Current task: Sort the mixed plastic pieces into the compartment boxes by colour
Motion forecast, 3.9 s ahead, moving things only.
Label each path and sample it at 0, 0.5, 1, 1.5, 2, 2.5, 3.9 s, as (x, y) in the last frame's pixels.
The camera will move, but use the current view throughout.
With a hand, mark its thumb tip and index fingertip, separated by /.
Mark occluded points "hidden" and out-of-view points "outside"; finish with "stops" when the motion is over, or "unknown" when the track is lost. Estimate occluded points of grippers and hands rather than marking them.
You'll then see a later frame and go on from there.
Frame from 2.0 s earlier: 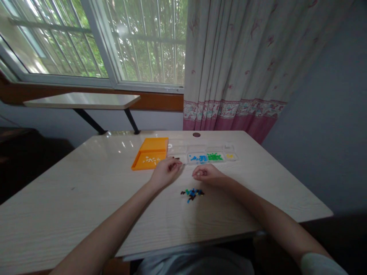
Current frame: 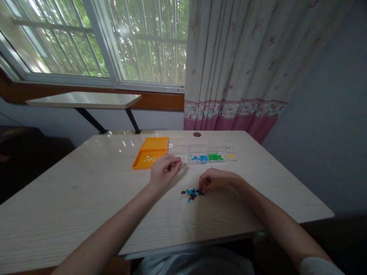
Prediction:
small white plastic piece: (181, 161) (170, 153) hidden hidden hidden hidden hidden
left hand: (180, 163)/(180, 163) (168, 157)/(169, 156) (148, 156)/(148, 157) (178, 168)/(180, 168) (191, 179)/(190, 181) (189, 188)/(191, 185) (190, 179)/(189, 179)
right hand: (204, 194)/(200, 190) (204, 192)/(200, 189) (204, 192)/(201, 190) (196, 180)/(197, 181) (192, 178)/(193, 179) (199, 165)/(199, 164) (207, 154)/(205, 152)

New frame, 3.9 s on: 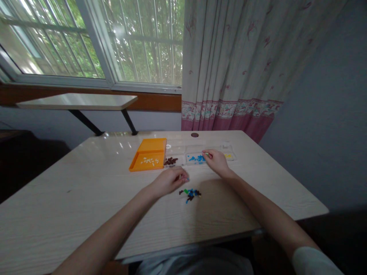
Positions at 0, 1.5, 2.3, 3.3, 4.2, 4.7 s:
small green plastic piece: (186, 191) (186, 191) (185, 191) (189, 175) (201, 158) (203, 158)
left hand: (188, 180)/(187, 180) (186, 185)/(186, 187) (181, 188)/(185, 190) (187, 173)/(187, 177) (181, 193)/(181, 193) (183, 186)/(185, 186)
right hand: (204, 154)/(203, 153) (208, 156)/(207, 155) (206, 156)/(205, 156) (191, 178)/(189, 173) (203, 161)/(202, 157) (206, 160)/(204, 157)

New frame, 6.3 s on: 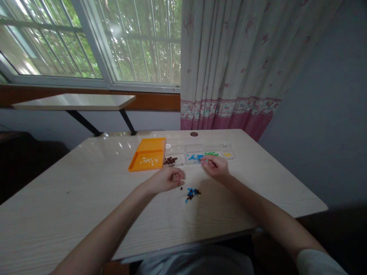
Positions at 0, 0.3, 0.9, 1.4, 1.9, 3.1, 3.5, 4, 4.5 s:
small brown plastic piece: (202, 160) (204, 157) (183, 158) stops
small brown plastic piece: (181, 188) (181, 188) (181, 190) (187, 181) (190, 175) (182, 158) hidden hidden hidden
small blue plastic piece: hidden hidden hidden hidden hidden (189, 189) (189, 186) (187, 174) (199, 158)
left hand: (184, 184)/(183, 183) (183, 192)/(182, 191) (181, 193)/(180, 191) (187, 181)/(188, 182) (191, 175)/(190, 178) (187, 188)/(189, 190) (184, 185)/(188, 187) (186, 176)/(185, 176) (187, 184)/(190, 183)
right hand: (202, 162)/(201, 161) (205, 159)/(204, 157) (186, 159)/(185, 159) (195, 174)/(193, 173) (194, 178)/(192, 176) (186, 160)/(183, 159) (192, 163)/(189, 162) (190, 178)/(188, 175) (201, 161)/(199, 159)

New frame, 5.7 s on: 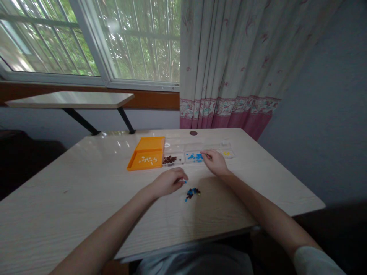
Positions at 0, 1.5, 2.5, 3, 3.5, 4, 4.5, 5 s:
left hand: (183, 182)/(188, 182) (192, 190)/(191, 192) (189, 190)/(191, 191) (189, 184)/(193, 185) (188, 173)/(189, 175) (189, 173)/(189, 170) (187, 175)/(188, 172) (181, 172)/(183, 170)
right hand: (204, 155)/(201, 153) (203, 159)/(201, 157) (205, 153)/(204, 152) (196, 167)/(193, 166) (194, 171)/(191, 167) (192, 172)/(190, 169) (191, 175)/(188, 171) (192, 183)/(190, 180)

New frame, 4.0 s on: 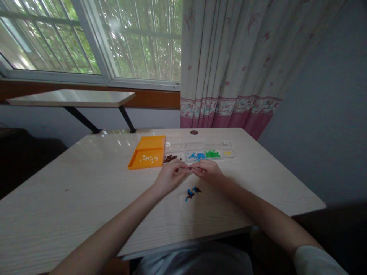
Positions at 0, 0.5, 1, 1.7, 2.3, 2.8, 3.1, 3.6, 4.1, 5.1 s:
small brown plastic piece: (190, 168) (189, 171) (185, 168) (177, 159) (169, 156) hidden hidden hidden hidden hidden
small blue plastic piece: hidden hidden (193, 189) (193, 189) (193, 188) (193, 187) (191, 182) (189, 175) (199, 160) (204, 154)
left hand: (189, 172)/(189, 170) (187, 174)/(189, 171) (182, 171)/(183, 169) (176, 163)/(176, 160) (168, 157)/(168, 156) (179, 170)/(182, 171) (186, 180)/(188, 181) (186, 177)/(188, 177) (188, 180)/(188, 180) (186, 181)/(189, 183)
right hand: (192, 171)/(191, 168) (192, 174)/(189, 170) (193, 182)/(190, 179) (195, 186)/(193, 184) (194, 186)/(193, 185) (198, 186)/(194, 184) (196, 182)/(193, 181) (192, 178)/(191, 175) (201, 162)/(199, 160) (205, 154)/(205, 152)

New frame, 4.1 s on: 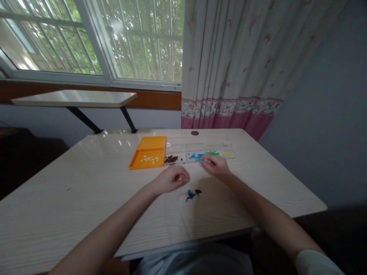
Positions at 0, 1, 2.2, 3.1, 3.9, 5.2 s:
small blue plastic piece: (200, 160) (204, 154) hidden hidden hidden hidden
small blue plastic piece: (189, 192) (189, 192) (189, 192) (189, 192) (186, 184) (188, 175)
left hand: (188, 181)/(188, 181) (187, 182)/(189, 184) (186, 171)/(187, 173) (192, 190)/(188, 187) (185, 181)/(184, 183) (187, 177)/(187, 177)
right hand: (201, 163)/(200, 161) (206, 154)/(205, 153) (192, 173)/(191, 172) (204, 160)/(203, 158) (204, 160)/(203, 158) (190, 179)/(189, 176)

